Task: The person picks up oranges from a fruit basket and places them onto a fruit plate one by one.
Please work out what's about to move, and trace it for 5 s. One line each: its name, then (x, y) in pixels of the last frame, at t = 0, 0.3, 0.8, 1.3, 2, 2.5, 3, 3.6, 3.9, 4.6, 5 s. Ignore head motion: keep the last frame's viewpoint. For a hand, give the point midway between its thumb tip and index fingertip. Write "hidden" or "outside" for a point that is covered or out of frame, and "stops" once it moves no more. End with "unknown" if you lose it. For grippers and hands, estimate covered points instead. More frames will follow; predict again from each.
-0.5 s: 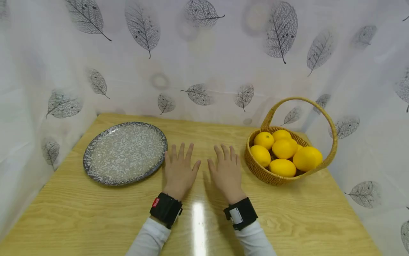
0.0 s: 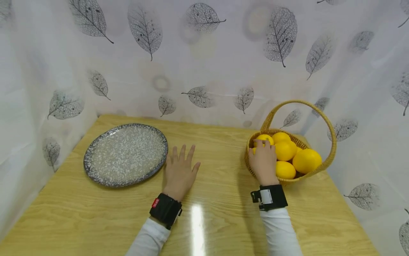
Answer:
speckled gray plate: (126, 155) (126, 155) (126, 155) (126, 155) (126, 155) (128, 155) (134, 157) (154, 162) (166, 165) (186, 172) (197, 178)
left hand: (196, 155) (193, 155) (190, 154) (171, 143) (91, 143) (89, 145) (96, 147) (122, 149) (135, 151) (154, 156) (164, 159)
right hand: (252, 145) (256, 150) (256, 150) (256, 150) (256, 151) (257, 151) (257, 152) (257, 152) (257, 152) (254, 154) (253, 155)

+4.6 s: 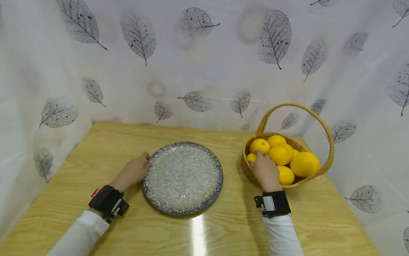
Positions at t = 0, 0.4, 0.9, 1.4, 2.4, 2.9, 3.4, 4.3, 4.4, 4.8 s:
speckled gray plate: (183, 178) (194, 183) (200, 187) (204, 188) stops
left hand: (150, 162) (161, 165) (164, 167) (169, 168) stops

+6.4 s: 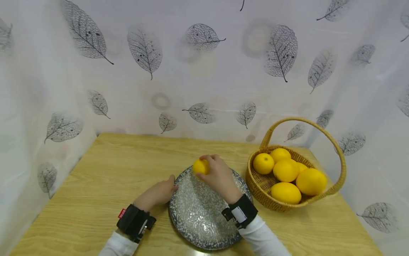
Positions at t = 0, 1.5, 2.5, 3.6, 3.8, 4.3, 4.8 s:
orange: (203, 168) (194, 173) stops
right hand: (198, 167) (190, 172) (190, 171) (210, 164) (223, 162) (260, 166) (276, 177)

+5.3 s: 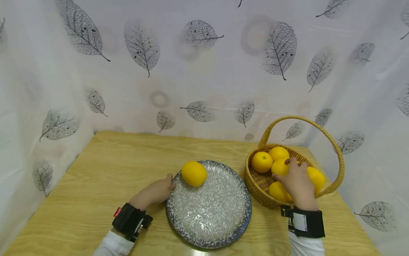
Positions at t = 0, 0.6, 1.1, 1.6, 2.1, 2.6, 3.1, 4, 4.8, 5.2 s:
orange: (283, 169) (283, 168) (283, 167) (282, 167) (280, 166) (279, 163) (276, 159) (269, 156) (256, 155) (247, 156)
right hand: (280, 170) (276, 167) (277, 166) (278, 165) (276, 164) (276, 161) (275, 158) (266, 154) (253, 154) (243, 155)

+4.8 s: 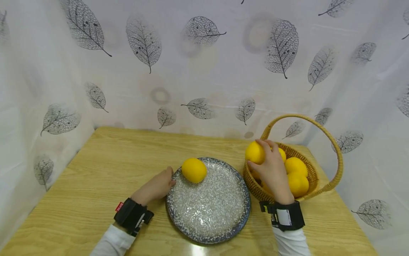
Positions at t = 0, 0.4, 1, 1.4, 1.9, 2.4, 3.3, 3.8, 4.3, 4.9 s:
orange: (256, 153) (247, 154) (236, 154) (227, 159) (218, 164) (216, 166) (211, 166) stops
right hand: (253, 152) (243, 152) (233, 154) (224, 158) (215, 164) (212, 167) stops

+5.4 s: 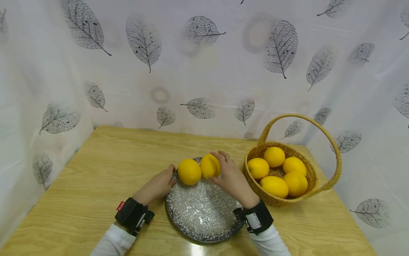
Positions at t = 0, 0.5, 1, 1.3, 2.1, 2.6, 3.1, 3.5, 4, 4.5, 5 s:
right hand: (211, 166) (217, 160) (233, 152) (243, 151) (256, 157) (254, 163) (254, 163) (254, 163) (254, 161) (257, 158) (258, 155)

